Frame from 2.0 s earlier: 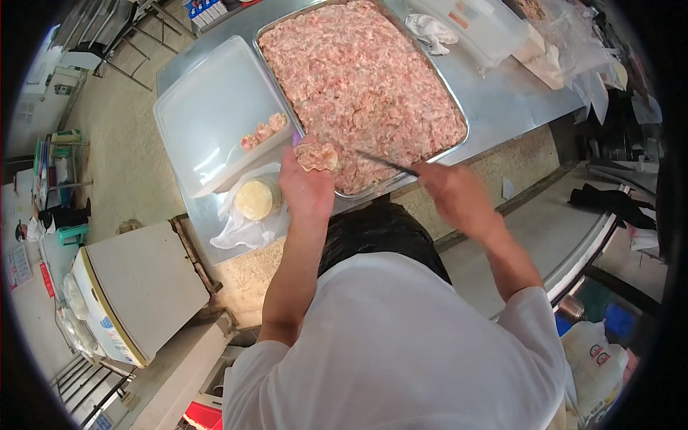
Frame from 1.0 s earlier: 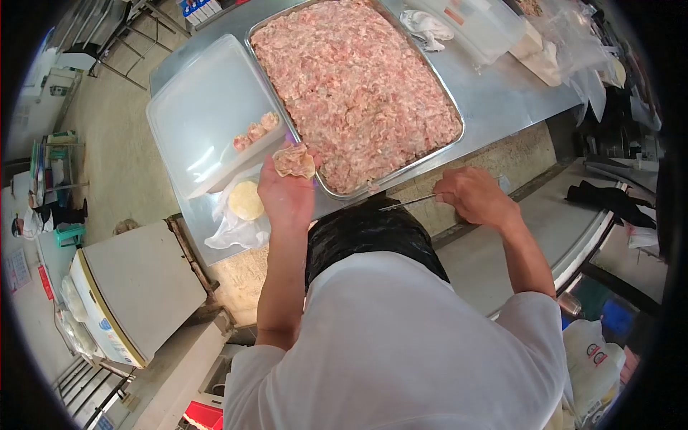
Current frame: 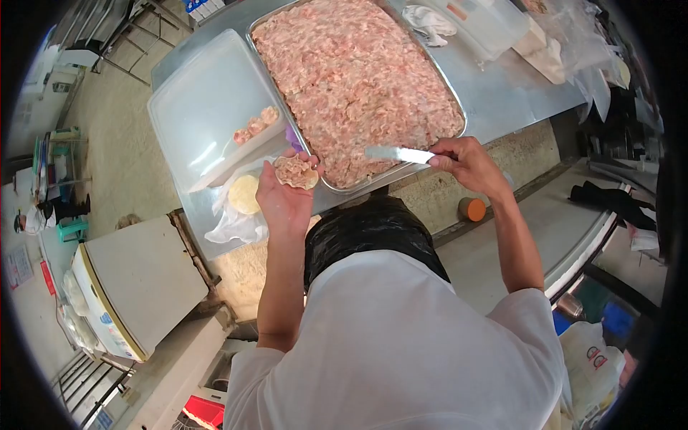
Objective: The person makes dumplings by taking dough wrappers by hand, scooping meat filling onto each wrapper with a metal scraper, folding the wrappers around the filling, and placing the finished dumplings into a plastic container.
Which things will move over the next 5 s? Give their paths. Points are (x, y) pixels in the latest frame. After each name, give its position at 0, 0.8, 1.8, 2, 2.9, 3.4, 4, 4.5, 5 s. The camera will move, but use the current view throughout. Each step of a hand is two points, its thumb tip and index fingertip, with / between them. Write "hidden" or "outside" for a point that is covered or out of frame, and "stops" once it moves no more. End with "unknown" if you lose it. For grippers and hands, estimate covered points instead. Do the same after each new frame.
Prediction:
metal scraper knife: (409, 155) (343, 174) (377, 180) (373, 182) (438, 135) (382, 177) (375, 183) (376, 184) (368, 187)
dumpling wrapper with meat filling: (296, 172) (301, 163) (338, 197) (334, 193) (329, 168) (340, 186) (336, 195) (333, 196) (330, 199)
left hand: (265, 163)/(291, 150) (274, 153)/(296, 148) (359, 211)/(352, 198) (360, 208)/(354, 188) (357, 171)/(341, 151) (370, 195)/(359, 188) (367, 203)/(356, 188) (363, 202)/(351, 196) (356, 209)/(349, 190)
right hand: (429, 160)/(437, 164) (375, 189)/(362, 171) (398, 170)/(413, 169) (395, 170)/(412, 173) (455, 131)/(468, 139) (406, 165)/(421, 169) (399, 170)/(419, 176) (400, 169)/(417, 171) (395, 170)/(412, 175)

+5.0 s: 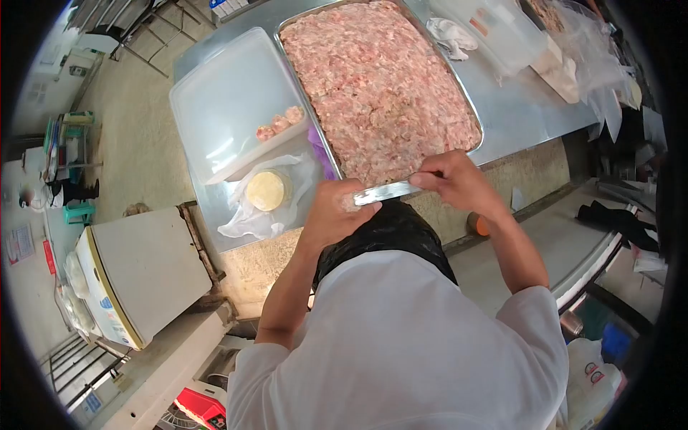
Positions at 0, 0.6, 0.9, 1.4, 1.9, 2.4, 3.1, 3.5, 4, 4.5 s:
metal scraper knife: (389, 191) (382, 187) (398, 183) (399, 193) (396, 193) (422, 140) (399, 163) (277, 175) (283, 170) (384, 177)
dumpling wrapper with meat filling: (350, 201) (335, 196) (242, 151) (248, 141) stops
dumpling wrapper with meat filling: hidden hidden hidden hidden hidden hidden (263, 189) (264, 192) (205, 212) (287, 196)
left hand: (375, 212)/(370, 194) (356, 203)/(349, 192) (252, 163)/(245, 136) (244, 150)/(249, 134) (248, 138)/(254, 122) (356, 149)/(364, 128) (250, 192)/(254, 191) (263, 193)/(264, 193) (187, 214)/(194, 199) (271, 190)/(275, 175)
right hand: (416, 177)/(431, 182) (405, 174)/(422, 181) (418, 179)/(431, 191) (416, 189)/(427, 203) (416, 189)/(426, 203) (439, 160)/(433, 165) (420, 182)/(415, 171) (282, 201)/(293, 198) (302, 192)/(306, 187) (405, 192)/(401, 187)

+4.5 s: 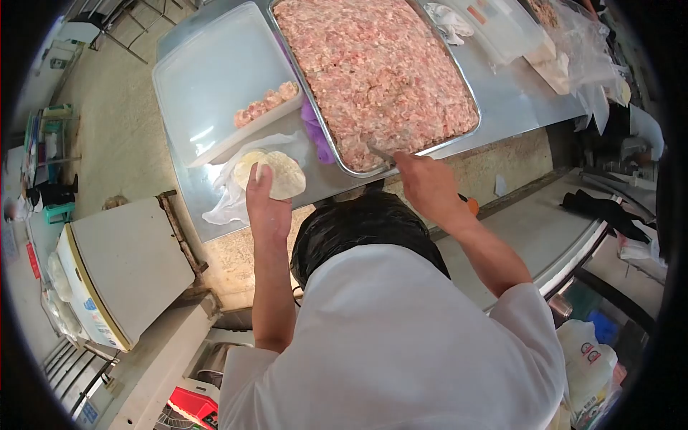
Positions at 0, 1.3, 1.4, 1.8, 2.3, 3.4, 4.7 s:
metal scraper knife: (385, 156) (406, 153) (408, 158) (363, 150) (372, 148) (437, 133) (398, 183)
dumpling wrapper with meat filling: (282, 176) (304, 162) (302, 160) (328, 151) (335, 136) (338, 133) (365, 195)
left hand: (265, 169)/(268, 154) (280, 147)/(296, 140) (277, 147)/(300, 139) (290, 140)/(317, 127) (315, 118)/(334, 110) (307, 117)/(337, 106) (390, 215)/(379, 193)
right hand: (407, 171)/(403, 167) (435, 166)/(425, 156) (432, 164)/(424, 159) (404, 174)/(392, 155) (401, 169)/(392, 153) (465, 163)/(455, 140) (424, 173)/(439, 171)

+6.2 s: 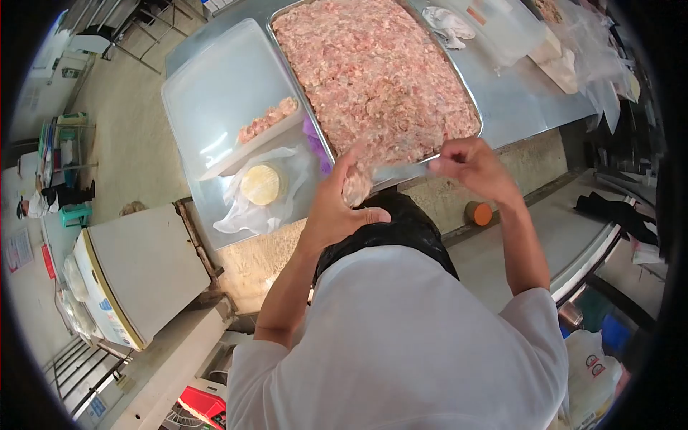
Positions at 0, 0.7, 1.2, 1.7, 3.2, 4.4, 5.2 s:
metal scraper knife: (406, 171) (384, 197) (398, 168) (375, 183) (365, 179) (392, 156) (390, 171)
dumpling wrapper with meat filling: (356, 187) (353, 203) (346, 182) (330, 193) (232, 142) stops
dumpling wrapper with meat filling: hidden hidden hidden hidden (269, 177) (293, 193) (303, 204)
left hand: (389, 204)/(369, 168) (381, 207)/(366, 199) (378, 208)/(358, 168) (361, 203)/(350, 184) (273, 186)/(263, 187) (280, 185)/(289, 168) (291, 197)/(302, 180)
right hand: (429, 167)/(448, 174) (412, 184)/(431, 188) (425, 161)/(442, 174) (402, 169)/(419, 175) (390, 200)/(389, 190) (426, 164)/(416, 158) (418, 178)/(415, 175)

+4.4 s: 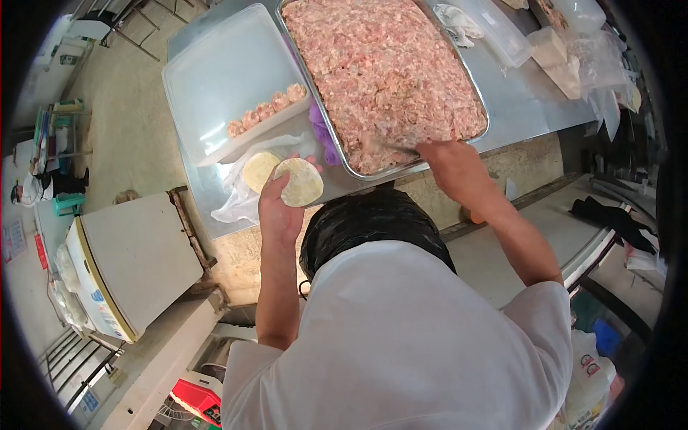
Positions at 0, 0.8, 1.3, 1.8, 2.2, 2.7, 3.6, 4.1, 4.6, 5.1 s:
metal scraper knife: (402, 148) (399, 163) (392, 168) (389, 163) (390, 156) (435, 136) (381, 152) (371, 156) (405, 188) (394, 193)
dumpling wrapper with meat filling: (298, 182) (308, 193) (316, 185) (353, 141) (347, 134) (351, 133) (347, 137) (338, 144) (369, 201) (368, 198)
left hand: (286, 173)/(295, 156) (296, 186)/(307, 168) (300, 176)/(313, 160) (330, 124)/(348, 114) (323, 116)/(349, 111) (322, 110)/(346, 103) (321, 114)/(346, 109) (312, 125)/(333, 125) (385, 232)/(389, 193) (394, 221)/(382, 204)
right hand: (436, 158)/(426, 151) (427, 171)/(424, 169) (405, 179)/(402, 189) (419, 187)/(414, 168) (420, 181)/(413, 164) (457, 158)/(448, 140) (413, 177)/(403, 153) (409, 181)/(399, 159) (439, 176)/(443, 173) (423, 182)/(434, 183)

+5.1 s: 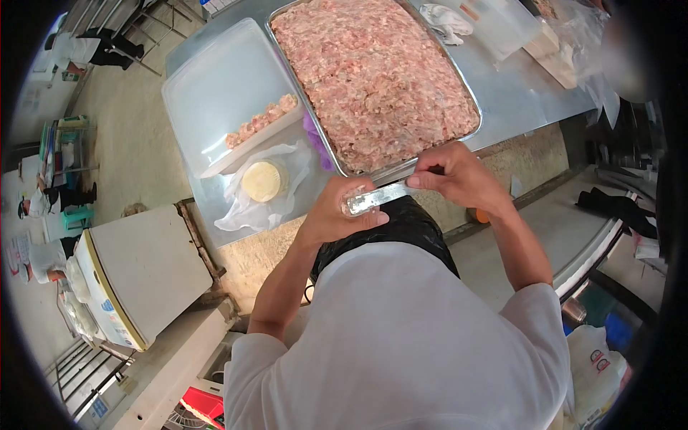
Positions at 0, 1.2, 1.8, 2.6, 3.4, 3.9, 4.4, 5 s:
metal scraper knife: (383, 195) (392, 191) (399, 176) (370, 194) (386, 180) (387, 191) (382, 174) (355, 173)
dumpling wrapper with meat filling: (358, 201) (350, 202) (351, 193) (346, 202) (231, 168) (220, 151) stops
left hand: (384, 222)/(373, 206) (378, 208)/(367, 197) (381, 206)/(369, 181) (374, 213)/(367, 192) (240, 179)/(236, 153) (211, 160)/(219, 142) (228, 158)/(229, 149) (268, 182)/(261, 180)
right hand: (411, 182)/(423, 182) (420, 175)/(436, 181) (426, 166)/(442, 173) (398, 179)/(417, 184) (407, 170)/(427, 182) (405, 181)/(422, 195) (405, 190)/(408, 185) (376, 186)/(390, 194)

